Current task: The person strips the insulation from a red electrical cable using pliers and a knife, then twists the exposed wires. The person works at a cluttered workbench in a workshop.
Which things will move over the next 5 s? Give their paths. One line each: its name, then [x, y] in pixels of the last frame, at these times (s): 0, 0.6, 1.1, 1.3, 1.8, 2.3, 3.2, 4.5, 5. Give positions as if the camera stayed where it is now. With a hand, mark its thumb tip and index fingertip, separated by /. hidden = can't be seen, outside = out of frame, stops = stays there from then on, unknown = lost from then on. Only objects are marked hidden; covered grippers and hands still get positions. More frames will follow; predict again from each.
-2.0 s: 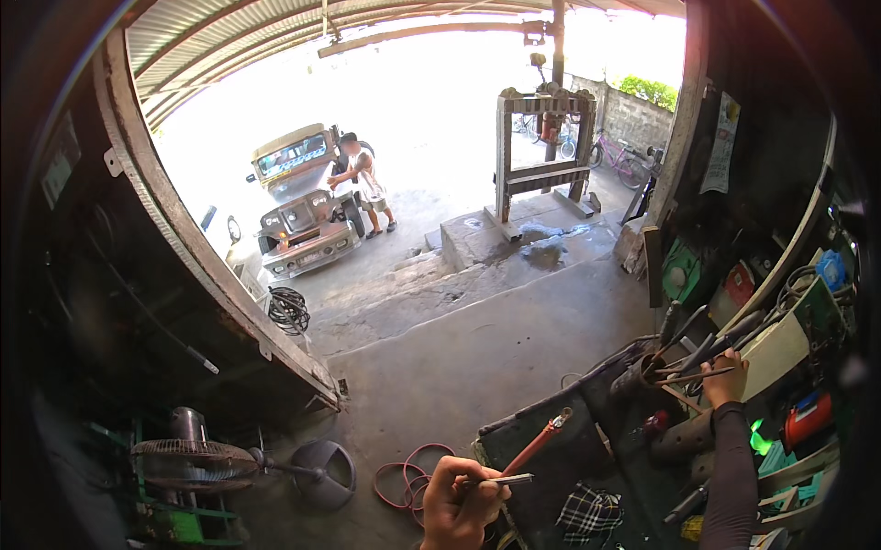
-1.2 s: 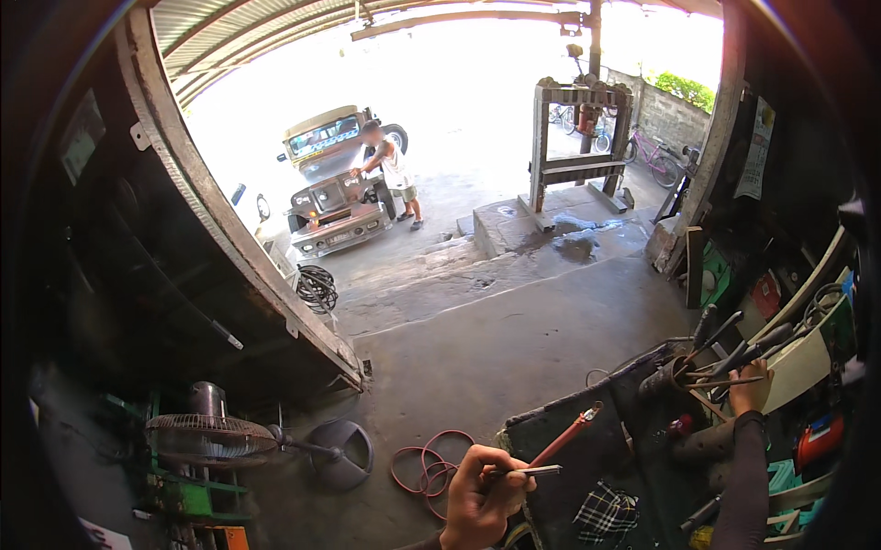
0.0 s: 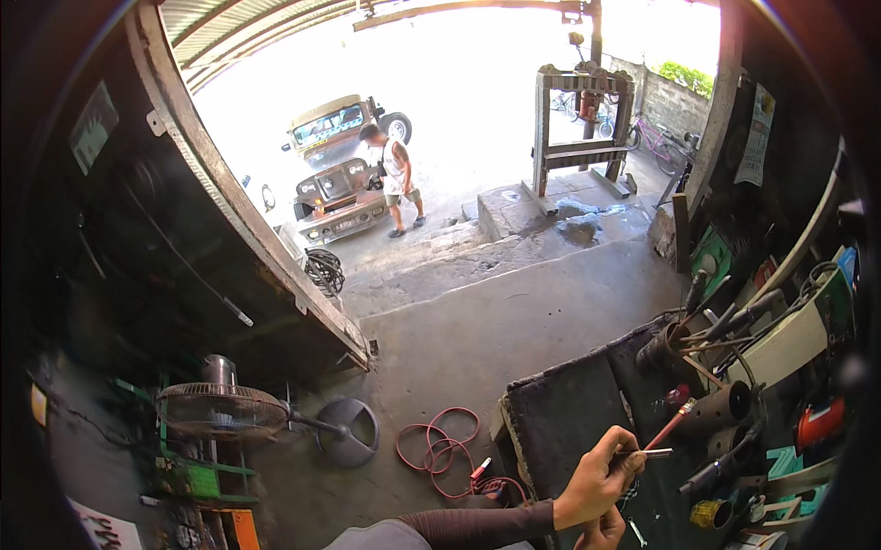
red electrical cable with ring terminal: [663, 432] [642, 460] [624, 443] [620, 448] [632, 453] [647, 462] [632, 476] [597, 466] [587, 469]
plaid cloth: [606, 475] [606, 478] [604, 470] [604, 469] [613, 469] [622, 483] [594, 429] stops
thin flat metal strip: [652, 452] hidden hidden hidden hidden hidden hidden [609, 520] [609, 520]
left hand: [641, 455]/[633, 453] [594, 464]/[587, 459] [572, 483]/[578, 469] [576, 478]/[579, 469] [586, 499]/[597, 489] [590, 525]/[596, 520] [571, 428]/[589, 426] [580, 421]/[592, 429] [579, 416]/[592, 423]
right hand: [593, 507]/[588, 493] [624, 491]/[611, 495] [613, 473]/[601, 479] [614, 473]/[602, 479] [624, 483]/[613, 484] [632, 500]/[626, 493] [621, 506]/[615, 497] [591, 495]/[593, 486] [583, 500]/[586, 491]

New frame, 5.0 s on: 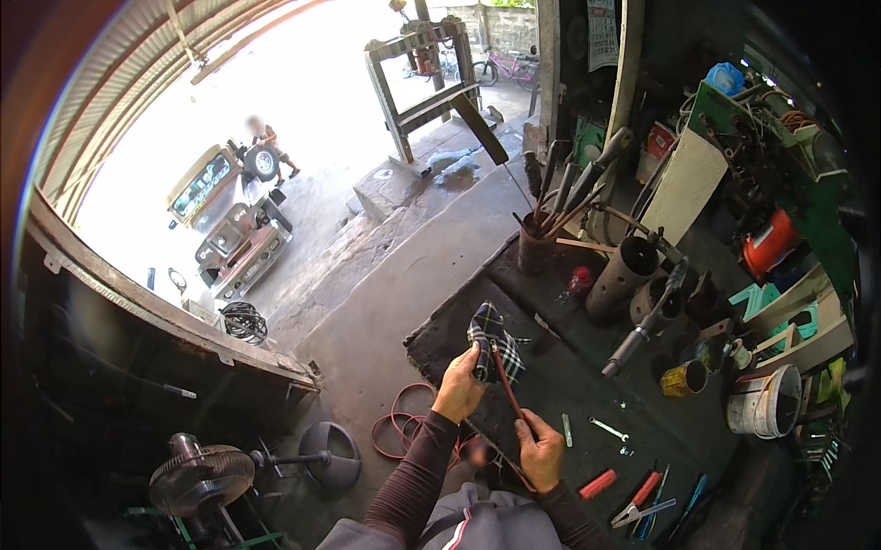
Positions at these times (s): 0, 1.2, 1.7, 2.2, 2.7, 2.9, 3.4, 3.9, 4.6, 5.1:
red electrical cable with ring terminal: [508, 390] [514, 398] [513, 396] [518, 408] [534, 391] [537, 381] [511, 399] hidden hidden hidden
plaid cloth: [494, 345] [502, 344] [484, 337] [515, 355] [497, 342] [510, 337] [491, 343] [432, 351] [403, 394] [413, 386]
left hand: [473, 343]/[491, 345] [492, 349]/[502, 353] [484, 332]/[479, 344] [513, 355]/[517, 361] [483, 328]/[488, 345] [509, 343]/[516, 368] [492, 344]/[496, 351] [428, 362]/[434, 357] [395, 394]/[400, 393] [406, 394]/[410, 383]
right hand: [519, 422]/[521, 411] [517, 417]/[520, 407] [525, 420]/[529, 411] [519, 424]/[520, 416] [545, 416]/[547, 408] [548, 413]/[551, 405] [517, 408]/[520, 399] [403, 408]/[405, 397] [325, 467]/[326, 457] [381, 422]/[381, 411]

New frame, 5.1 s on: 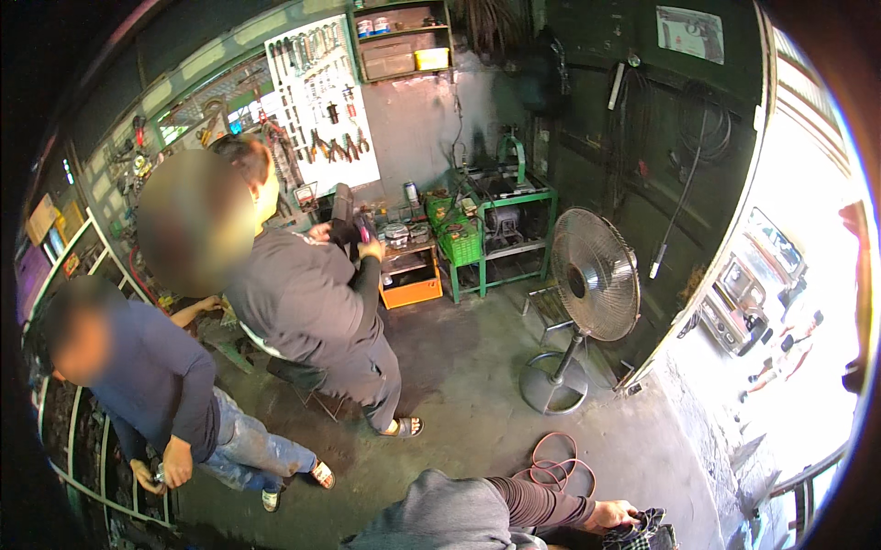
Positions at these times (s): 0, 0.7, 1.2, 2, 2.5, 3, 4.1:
plaid cloth: [641, 531] outside outside outside outside outside outside
left hand: [639, 525]/[642, 526] outside outside outside outside outside outside
right hand: [643, 515]/[644, 509] outside outside outside outside outside outside

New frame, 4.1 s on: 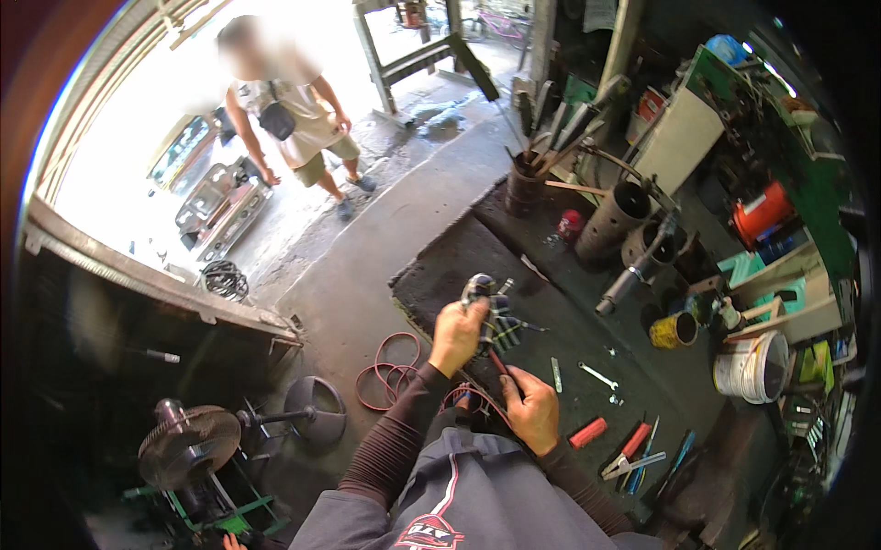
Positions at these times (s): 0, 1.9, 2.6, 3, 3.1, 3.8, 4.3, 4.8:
red electrical cable with ring terminal: [500, 366] [616, 442] [612, 361] [602, 351] [608, 358] [633, 375] [647, 375] [660, 411]
plaid cloth: [493, 313] [496, 282] stops
red handle sleeve: [588, 433] [601, 369] [604, 392] [579, 398] hidden hidden hidden hidden
metal clamp with red handle: [630, 455] [630, 455] [630, 455] [630, 455] [630, 455] [639, 451] [661, 448] [679, 428]
left hand: [484, 300]/[488, 318] [590, 350]/[593, 361] [595, 386]/[601, 380] [602, 365]/[593, 375] [602, 365]/[592, 375] [619, 383]/[614, 376] [628, 375]/[620, 375] [645, 408]/[631, 410]
right hand: [507, 379]/[508, 367] [605, 477]/[602, 467] [582, 425]/[598, 420] [555, 408]/[573, 407] [559, 419]/[576, 417] [619, 458]/[639, 458] [669, 456]/[667, 449] [706, 422]/[683, 430]

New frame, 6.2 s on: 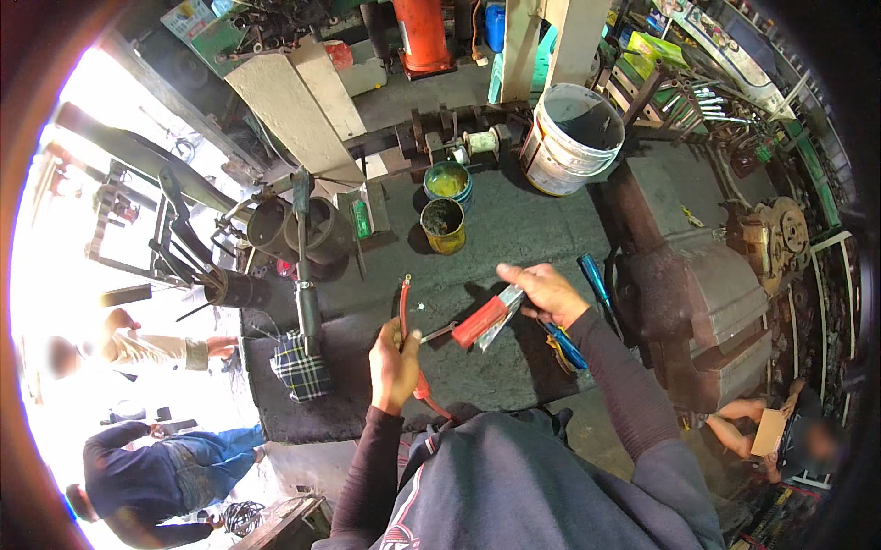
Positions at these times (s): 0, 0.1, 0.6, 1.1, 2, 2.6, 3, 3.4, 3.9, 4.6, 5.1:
red electrical cable with ring terminal: [403, 309] [404, 316] [404, 320] [404, 320] [404, 320] [404, 320] [404, 320] [404, 320] [404, 320] [411, 300] [491, 325]
red handle sleeve: [421, 386] [427, 392] [402, 380] [402, 380] [402, 380] [402, 380] [402, 380] [402, 380] [402, 380] [402, 380] hidden
metal clamp with red handle: [491, 318] [478, 333] [447, 331] [422, 333] [470, 305] [485, 311] [484, 312] [503, 306] [530, 326] [539, 340] [543, 315]
left hand: [415, 335]/[401, 323] [419, 346]/[402, 328] [450, 336]/[448, 341] [408, 324]/[427, 326] [468, 307]/[473, 310] [489, 312]/[488, 316] [490, 312]/[485, 315] [513, 328]/[500, 301] [540, 356]/[539, 323] [419, 306]/[413, 304] [481, 336]/[480, 325]
right hand: [500, 267]/[510, 298] [484, 281]/[497, 311] [468, 294]/[473, 308] [479, 329]/[476, 323] [505, 319]/[496, 318] [518, 323]/[511, 325] [524, 325]/[515, 331] [525, 324]/[508, 331] [550, 306]/[533, 313] [571, 298]/[546, 311] [584, 279]/[540, 307]

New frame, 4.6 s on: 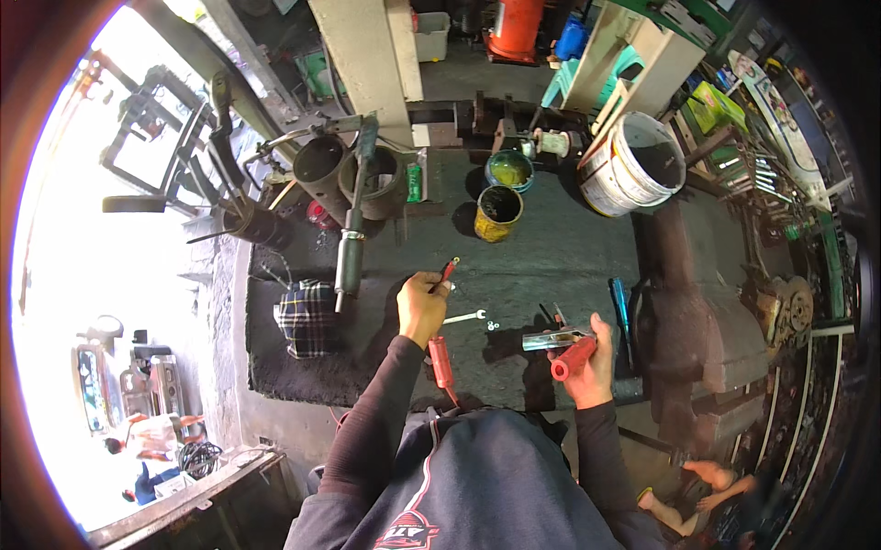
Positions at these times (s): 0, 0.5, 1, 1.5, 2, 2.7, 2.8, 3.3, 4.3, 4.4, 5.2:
red electrical cable with ring terminal: [443, 278] [527, 322] [528, 323] [527, 317] [526, 323] [528, 318] [528, 318] [502, 330] [553, 334] [559, 336] [525, 326]
red handle sleeve: [440, 362] hidden hidden hidden hidden hidden hidden [459, 357] hidden hidden hidden
metal clamp with red handle: [567, 349] [577, 324] [574, 324] [574, 320] [572, 336] [569, 333] [571, 335] [577, 339] [573, 349] [573, 349] [563, 349]
small metal nut: [491, 326] [491, 326] [491, 326] [491, 326] [491, 326] [491, 326] [491, 326] [491, 326] hidden hidden [550, 328]
left hand: [451, 285]/[444, 282] [517, 331]/[518, 320] [522, 329]/[523, 316] [520, 321]/[520, 312] [514, 326]/[516, 317] [518, 320]/[514, 309] [514, 314]/[510, 302] [483, 323]/[490, 315] [543, 338]/[551, 324] [545, 341]/[555, 325] [544, 330]/[546, 319]
right hand: [603, 317]/[575, 323] [620, 302]/[572, 317] [622, 300]/[571, 317] [620, 290]/[582, 309] [614, 304]/[575, 316] [612, 306]/[584, 312] [614, 306]/[585, 311] [630, 314]/[593, 320] [619, 326]/[590, 329] [616, 326]/[589, 329] [608, 325]/[577, 327]

